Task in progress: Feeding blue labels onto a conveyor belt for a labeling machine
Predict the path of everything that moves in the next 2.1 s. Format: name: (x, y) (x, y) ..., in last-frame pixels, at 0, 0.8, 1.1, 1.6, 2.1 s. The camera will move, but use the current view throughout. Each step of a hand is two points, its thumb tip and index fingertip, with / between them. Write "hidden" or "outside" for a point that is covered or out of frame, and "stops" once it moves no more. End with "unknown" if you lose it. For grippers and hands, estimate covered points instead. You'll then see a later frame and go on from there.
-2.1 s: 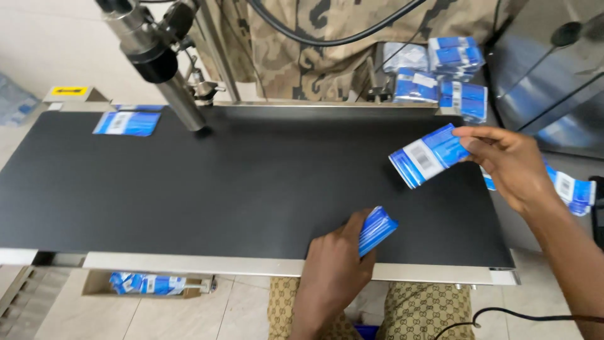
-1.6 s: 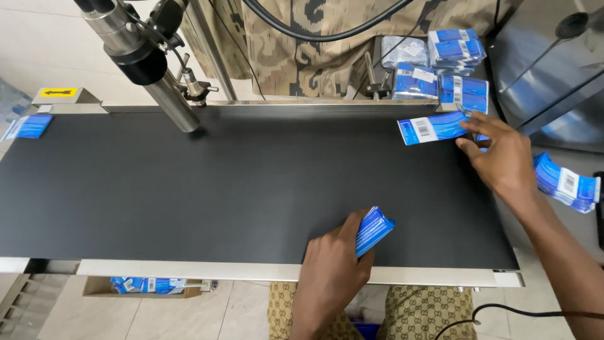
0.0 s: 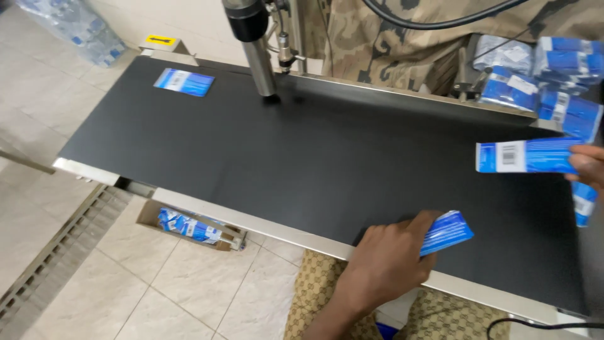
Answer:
stack of blue labels: (445, 232) (440, 237) (445, 245) (444, 238) (439, 237)
blue barcode label: (528, 157) (459, 127) stops
blue barcode label: hidden hidden hidden (495, 193) (502, 144)
right hand: (571, 165)/(570, 146) (525, 153)/(535, 146) (471, 248)/(452, 223) (540, 186)/(540, 183) (534, 159)/(537, 146)

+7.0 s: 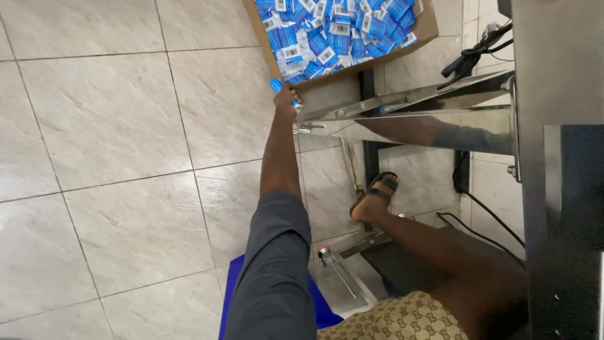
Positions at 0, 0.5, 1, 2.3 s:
stack of blue labels: (283, 92) (265, 113) outside outside
left hand: (293, 82)/(294, 87) (276, 99)/(285, 102) outside outside

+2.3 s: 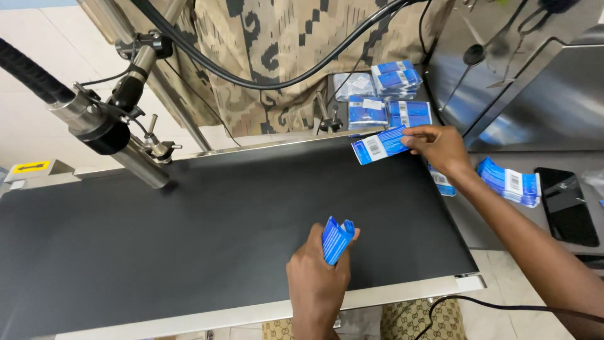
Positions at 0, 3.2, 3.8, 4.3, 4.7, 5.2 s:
stack of blue labels: (336, 240) (364, 245) (339, 246) (349, 245) (363, 249) (320, 244)
blue barcode label: hidden (427, 209) (385, 147) (305, 158) stops
left hand: (353, 235)/(330, 257) (353, 262)/(348, 255) (338, 260)/(325, 250) (344, 260)/(334, 252) (355, 268)/(345, 256) (332, 244)/(317, 245)
right hand: (403, 139)/(403, 135) (433, 182)/(440, 159) (405, 135)/(401, 127) (378, 175)/(369, 169) (375, 250)/(363, 226) (400, 158)/(397, 149)

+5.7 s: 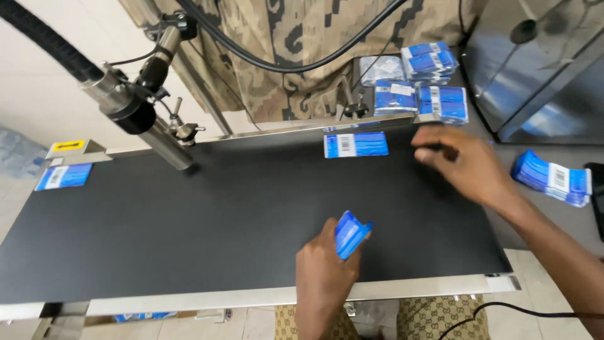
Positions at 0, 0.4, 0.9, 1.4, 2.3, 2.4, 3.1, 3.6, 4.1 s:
stack of blue labels: (351, 234) (378, 243) (357, 234) (360, 236) (361, 237) (360, 240) (375, 243) (362, 237) (361, 238)
blue barcode label: hidden hidden (414, 156) (164, 166) (164, 166) (164, 166) (164, 166) hidden hidden
blue barcode label: hidden hidden hidden hidden (414, 157) (413, 141) (313, 148) stops
blue barcode label: hidden hidden hidden hidden hidden hidden hidden (404, 174) (409, 133)
left hand: (363, 238)/(343, 242) (387, 253)/(365, 249) (370, 240)/(347, 242) (372, 242)/(349, 243) (371, 246)/(351, 245) (371, 245)/(350, 245) (380, 252)/(362, 246) (373, 245)/(351, 242) (370, 244)/(348, 244)
right hand: (419, 156)/(414, 144) (394, 241)/(380, 220) (441, 148)/(440, 139) (416, 172)/(407, 162) (434, 145)/(434, 138) (435, 137)/(432, 129) (389, 240)/(370, 215) (426, 164)/(422, 152) (426, 139)/(425, 126)

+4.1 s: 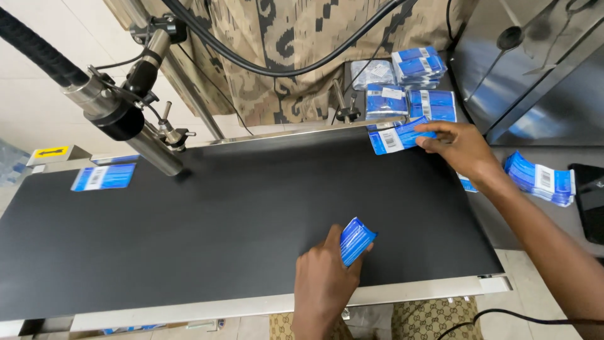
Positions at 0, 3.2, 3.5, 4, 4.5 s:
stack of blue labels: (356, 242) (383, 305) (390, 306) (367, 295) (319, 274)
blue barcode label: hidden hidden hidden (427, 277) (402, 169)
left hand: (365, 248)/(343, 248) (407, 299)/(387, 292) (387, 300)/(386, 283) (358, 281)/(375, 276) (337, 266)/(326, 258)
right hand: (418, 142)/(416, 129) (432, 310)/(391, 283) (439, 314)/(419, 297) (435, 296)/(441, 293) (437, 169)/(426, 156)

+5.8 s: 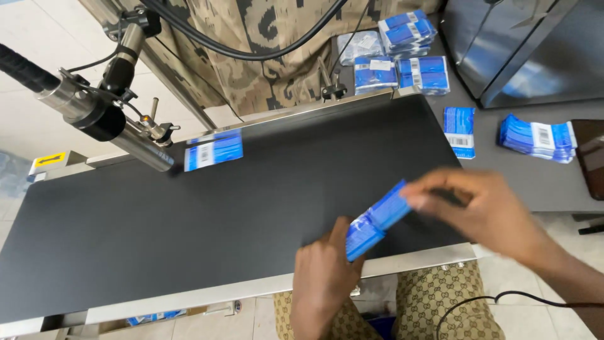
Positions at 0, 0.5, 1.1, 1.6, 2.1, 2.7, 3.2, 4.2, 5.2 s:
stack of blue labels: (361, 237) (344, 234) (352, 238) (357, 239) (335, 237) (339, 236) (358, 234) (351, 229) (353, 233)
blue barcode label: (389, 207) (391, 109) (312, 125) (312, 125) (312, 125) (312, 125) hidden hidden hidden
blue barcode label: hidden hidden hidden (385, 213) (378, 142) (364, 114) (272, 136) (272, 136) hidden
blue barcode label: hidden hidden hidden hidden hidden hidden hidden (398, 131) (224, 151)
left hand: (357, 256)/(349, 233) (342, 248)/(333, 229) (348, 250)/(343, 231) (350, 252)/(349, 230) (339, 243)/(332, 228) (336, 245)/(333, 227) (351, 249)/(344, 234) (344, 244)/(341, 232) (348, 246)/(341, 236)
right hand: (413, 200)/(402, 195) (414, 100)/(413, 98) (373, 207)/(352, 193) (398, 217)/(390, 208) (402, 135)/(396, 122) (385, 118)/(385, 100) (374, 225)/(354, 210) (419, 107)/(419, 102) (390, 199)/(386, 167)

